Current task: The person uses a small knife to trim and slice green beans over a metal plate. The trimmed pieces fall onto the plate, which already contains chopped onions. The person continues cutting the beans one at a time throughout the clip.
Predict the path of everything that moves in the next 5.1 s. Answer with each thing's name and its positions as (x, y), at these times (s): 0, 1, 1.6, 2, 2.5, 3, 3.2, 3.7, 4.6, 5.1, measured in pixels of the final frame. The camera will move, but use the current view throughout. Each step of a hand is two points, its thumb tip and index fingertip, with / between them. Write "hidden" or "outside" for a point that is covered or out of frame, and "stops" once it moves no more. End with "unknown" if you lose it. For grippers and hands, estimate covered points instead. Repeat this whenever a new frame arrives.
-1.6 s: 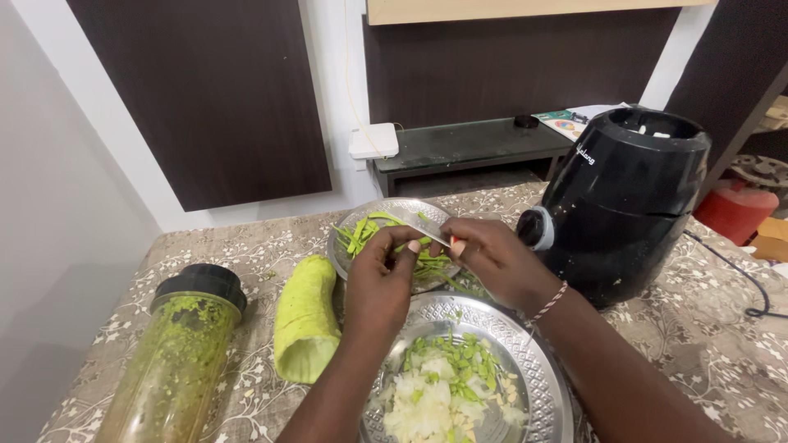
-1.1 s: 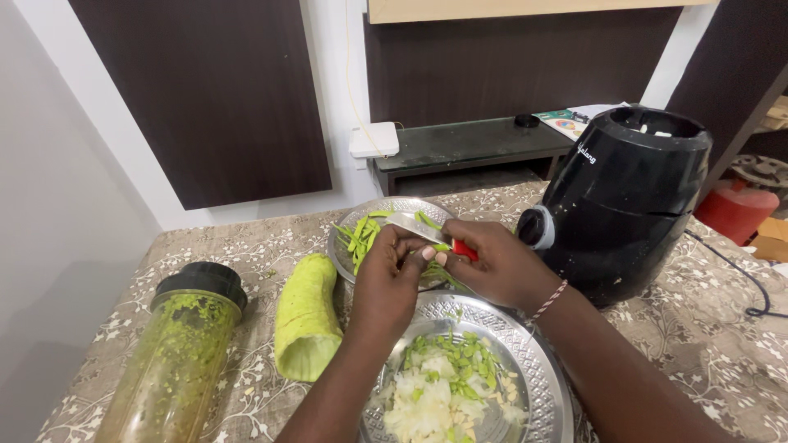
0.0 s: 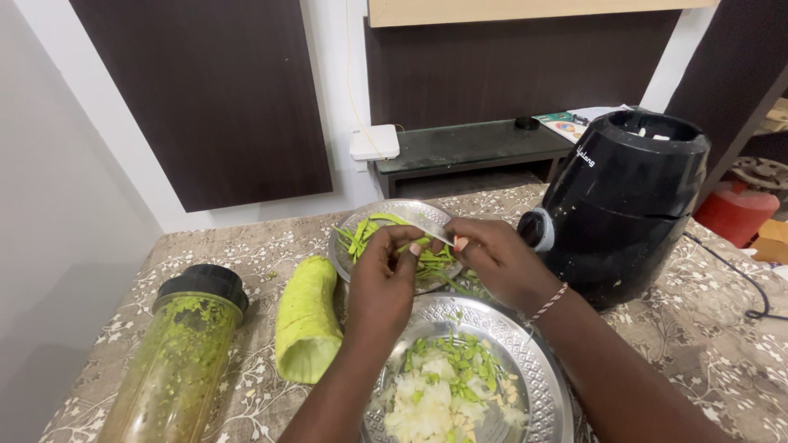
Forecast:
green bean: (417, 244) (431, 251) (418, 251) (424, 247) (438, 248) (439, 249) (440, 249) (432, 249) (436, 247) (429, 248)
left hand: (418, 249)/(418, 239) (425, 255)/(423, 244) (412, 248)/(408, 237) (418, 248)/(416, 244) (429, 250)/(425, 241) (430, 252)/(432, 249) (429, 253)/(430, 249) (425, 251)/(423, 246) stops
right hand: (452, 244)/(448, 253) (435, 267)/(447, 272) (450, 255)/(451, 264) (441, 260)/(448, 255) (434, 262)/(447, 253) (433, 262)/(447, 260) (431, 259)/(444, 264) (431, 265)/(448, 267) (431, 258)/(457, 259) (432, 263)/(458, 268)

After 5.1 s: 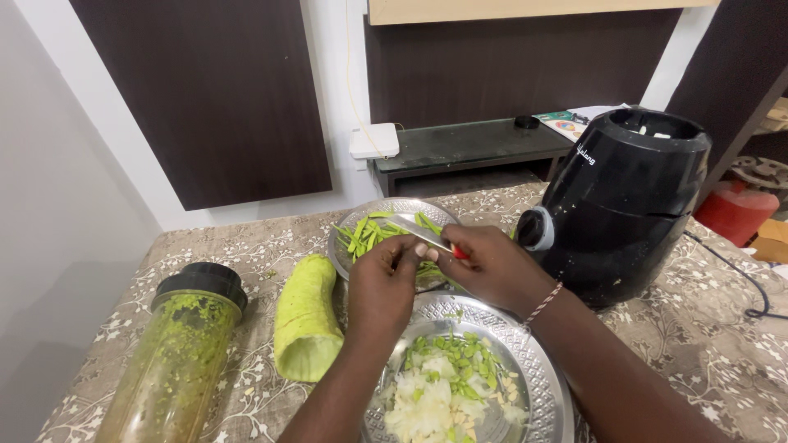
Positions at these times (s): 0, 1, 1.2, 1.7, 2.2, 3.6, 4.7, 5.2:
small knife with red handle: (448, 247) (455, 239) (448, 245) (446, 249) (448, 246) (451, 245) (461, 251) (470, 230)
left hand: (421, 249)/(423, 244) (424, 248)/(429, 239) (430, 252)/(435, 246) (423, 251)/(426, 251) (422, 249)/(421, 248) (432, 253)/(427, 247) (446, 280)/(444, 252) (417, 255)/(407, 222)
right hand: (431, 262)/(457, 267) (438, 259)/(459, 256) (433, 266)/(451, 262) (430, 263)/(451, 270) (447, 258)/(445, 255) (441, 260)/(450, 267) (448, 267)/(450, 266) (453, 234)/(452, 206)

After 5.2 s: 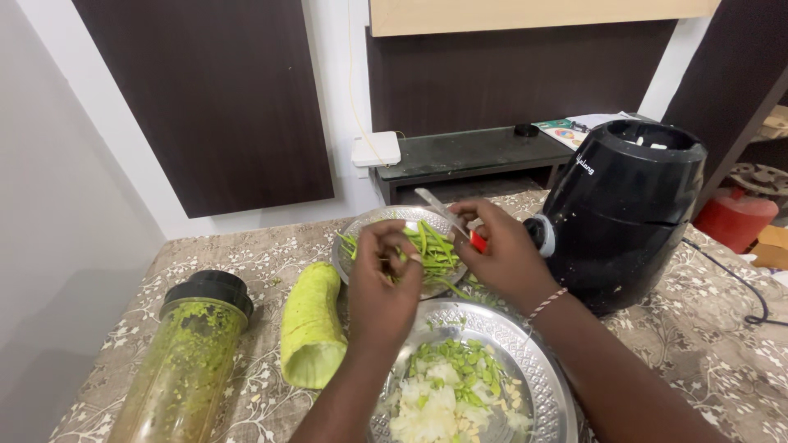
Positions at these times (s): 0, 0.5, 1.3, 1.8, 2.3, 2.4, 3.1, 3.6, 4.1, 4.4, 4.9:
small knife with red handle: (469, 235) (459, 251) (454, 253) (460, 241) (466, 226) (473, 222) (447, 236) (453, 243) stops
left hand: (417, 260)/(407, 228) (382, 254)/(360, 234) (388, 258)/(375, 241) (389, 257)/(378, 240) (396, 260)/(388, 243) (408, 248)/(398, 234) (418, 252)/(421, 245) (424, 254)/(427, 244) (425, 254)/(428, 249) (428, 256)/(430, 244) (426, 251)/(426, 253)
right hand: (452, 239)/(451, 211) (454, 259)/(446, 244) (441, 264)/(444, 252) (436, 264)/(438, 245) (443, 233)/(446, 223) (438, 230)/(439, 232) (430, 248)/(437, 250) (434, 264)/(441, 257) (432, 266)/(444, 257) (430, 261)/(435, 256) (429, 269)/(444, 249)

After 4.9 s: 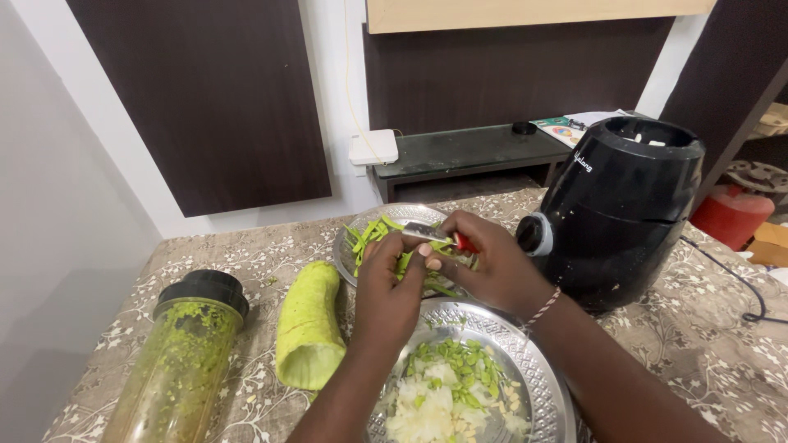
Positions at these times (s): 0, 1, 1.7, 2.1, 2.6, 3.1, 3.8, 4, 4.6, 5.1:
small knife with red handle: (453, 240) (476, 227) (464, 239) (464, 242) (472, 243) (466, 247) (471, 235) (481, 228) (533, 210) (501, 221)
green bean: (426, 249) (413, 252) (417, 246) (418, 246) (429, 245) (441, 262) (451, 273) (445, 264) (423, 256) (427, 261)
left hand: (426, 249)/(426, 251) (421, 250)/(420, 243) (423, 248)/(421, 238) (424, 246)/(424, 237) (427, 250)/(426, 236) (437, 255)/(433, 243) (436, 248)/(440, 243) (417, 238)/(424, 234) (397, 236)/(404, 233) (389, 236)/(396, 232)
right hand: (429, 268)/(445, 247) (437, 246)/(435, 238) (441, 241)/(441, 240) (441, 241)/(444, 237) (437, 255)/(440, 244) (441, 262)/(447, 251) (442, 246)/(443, 251) (447, 240)/(446, 247) (527, 206)/(523, 210) (464, 233)/(467, 223)

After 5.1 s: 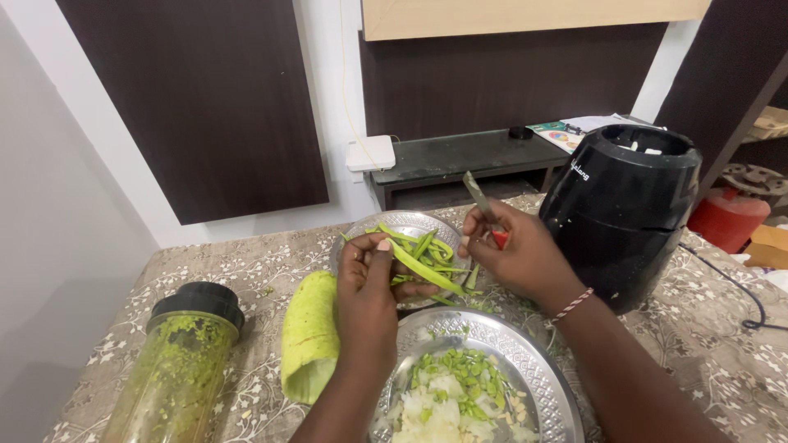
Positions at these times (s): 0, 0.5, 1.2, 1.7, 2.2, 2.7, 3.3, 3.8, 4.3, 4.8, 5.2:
small knife with red handle: (495, 229) (490, 227) (488, 228) (458, 242) (463, 239) (451, 243) (443, 254) (471, 232) (468, 249) (465, 241) (464, 243)
green bean: (422, 269) (405, 251) (419, 258) (416, 255) (423, 256) (431, 256) (421, 262) (416, 254) (418, 259) stops
left hand: (384, 245)/(390, 241) (362, 243)/(358, 234) (435, 259)/(427, 246) (428, 258)/(428, 246) (437, 261)/(437, 249) (432, 264)/(437, 252) (422, 268)/(421, 253) (425, 259)/(424, 247) (434, 265)/(429, 251) (430, 262)/(424, 251) (425, 261)/(420, 255)
right hand: (459, 241)/(461, 231) (451, 246)/(443, 243) (445, 244)/(441, 235) (437, 258)/(443, 236) (431, 287)/(444, 228) (430, 272)/(447, 251) (425, 271)/(420, 269) (440, 252)/(435, 231) (450, 247)/(440, 234) (436, 249)/(435, 251) (437, 250)/(426, 259)

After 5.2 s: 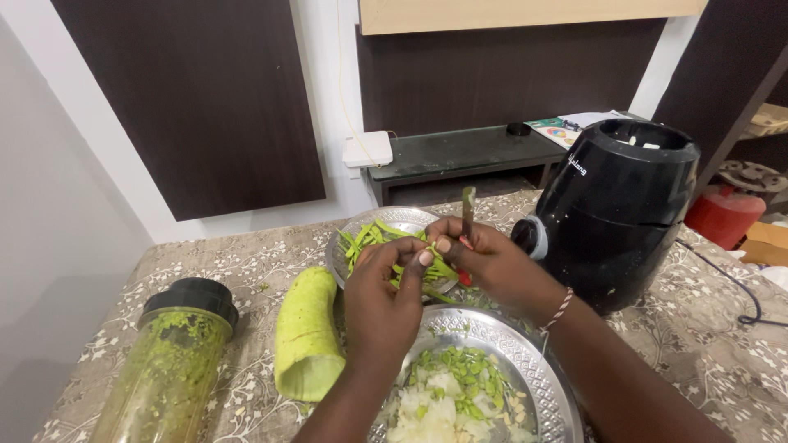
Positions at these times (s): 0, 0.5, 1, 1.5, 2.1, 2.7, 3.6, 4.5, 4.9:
small knife with red handle: (465, 236) (501, 223) (481, 226) (450, 217) (450, 242) (446, 250) (484, 224) (484, 234) (501, 232)
green bean: (419, 253) (405, 244) (404, 237) (430, 249) (430, 252) (423, 257) (420, 247) (435, 248) (432, 243)
left hand: (425, 255)/(421, 249) (398, 235)/(400, 237) (399, 245)/(404, 233) (429, 253)/(433, 243) (428, 259)/(428, 252) (424, 260)/(429, 245) (419, 256)/(419, 243) (429, 251)/(441, 252) (422, 246)/(431, 246)
right hand: (438, 244)/(427, 252) (476, 237)/(471, 245) (475, 247)/(464, 225) (457, 224)/(448, 218) (431, 263)/(437, 258) (435, 267)/(442, 267) (447, 240)/(442, 228) (445, 247)/(442, 247) (466, 254)/(462, 250)

